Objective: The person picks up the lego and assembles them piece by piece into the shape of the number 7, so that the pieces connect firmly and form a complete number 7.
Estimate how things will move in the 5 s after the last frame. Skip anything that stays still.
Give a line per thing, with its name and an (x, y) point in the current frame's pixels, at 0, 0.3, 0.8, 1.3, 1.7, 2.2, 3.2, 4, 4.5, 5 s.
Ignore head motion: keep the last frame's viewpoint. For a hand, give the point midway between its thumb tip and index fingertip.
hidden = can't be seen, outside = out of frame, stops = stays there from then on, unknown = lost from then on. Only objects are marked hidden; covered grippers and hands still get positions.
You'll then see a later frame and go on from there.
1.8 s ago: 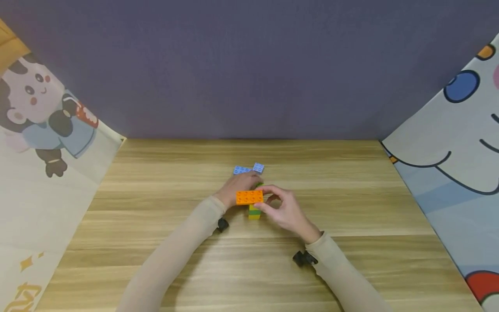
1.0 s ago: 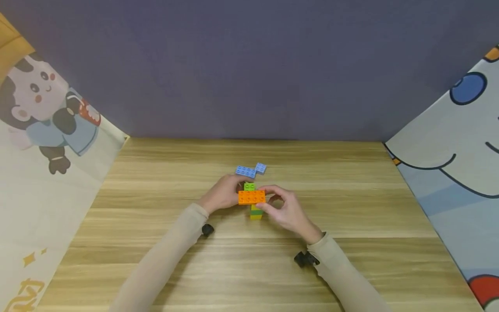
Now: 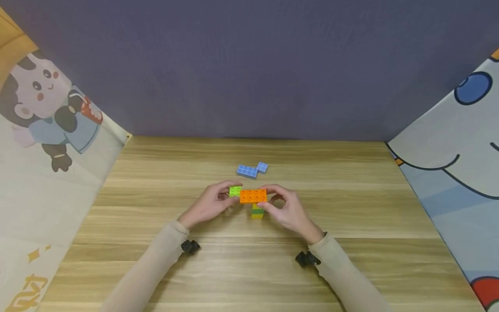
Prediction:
right hand: (261, 199) (261, 199) (261, 199) (261, 198) (261, 199) (262, 198) (254, 172) (254, 176) (256, 177) (259, 175)

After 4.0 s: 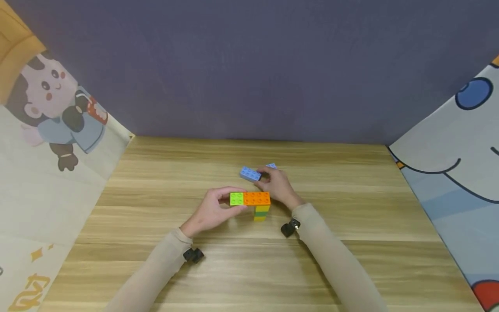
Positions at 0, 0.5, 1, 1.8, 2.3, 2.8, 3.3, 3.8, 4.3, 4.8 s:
long blue lego brick: (250, 174) (252, 175) (255, 173) (256, 176) (254, 177) (249, 187) (247, 196) stops
right hand: (257, 177) (259, 179) (262, 177) (264, 180) (263, 181) (259, 191) (255, 198) stops

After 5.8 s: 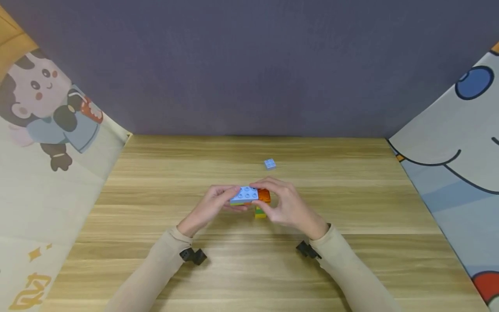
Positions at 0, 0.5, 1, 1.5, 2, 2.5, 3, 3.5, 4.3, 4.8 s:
right hand: (253, 197) (253, 197) (253, 197) (254, 197) (255, 197) (257, 195) (274, 175) (276, 167) (273, 163) (271, 165)

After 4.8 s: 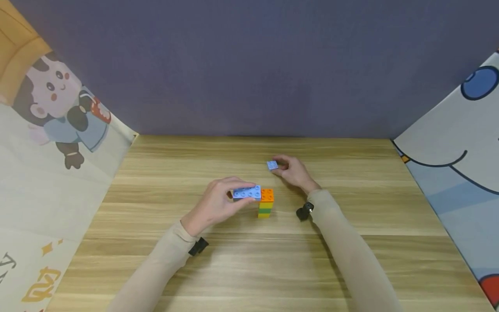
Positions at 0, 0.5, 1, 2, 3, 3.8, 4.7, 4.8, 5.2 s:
small square blue lego brick: (272, 165) (272, 167) (273, 169) (269, 173) (271, 179) (270, 184) (269, 189) (268, 189) (265, 193)
right hand: (275, 165) (275, 167) (275, 170) (271, 175) (275, 180) (276, 185) (273, 193) (273, 193) (271, 196)

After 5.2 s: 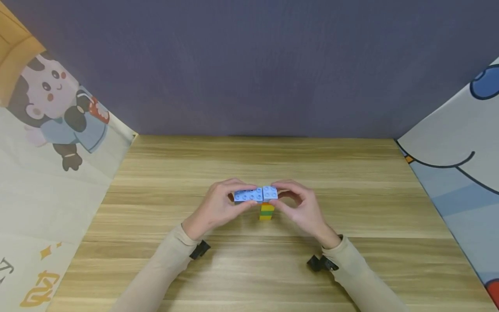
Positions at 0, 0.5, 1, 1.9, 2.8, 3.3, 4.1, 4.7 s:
yellow and green lego stack with orange top plate: (267, 211) (267, 211) (267, 211) (267, 211) (270, 215) (273, 218) (278, 215) (277, 212)
small lime green lego plate: hidden hidden hidden hidden hidden (245, 197) (250, 192) (252, 188)
long blue lego brick: (248, 195) (248, 195) (248, 196) (249, 196) (249, 196) (253, 189) (256, 185) (258, 183)
small square blue lego brick: (270, 193) (269, 194) (269, 195) (270, 195) (271, 195) (273, 189) (275, 184) (274, 183)
left hand: (258, 199) (258, 199) (257, 199) (243, 201) (244, 200) (246, 193) (252, 188) (254, 184)
right hand: (274, 196) (272, 197) (271, 199) (273, 198) (274, 210) (276, 213) (281, 208) (279, 204)

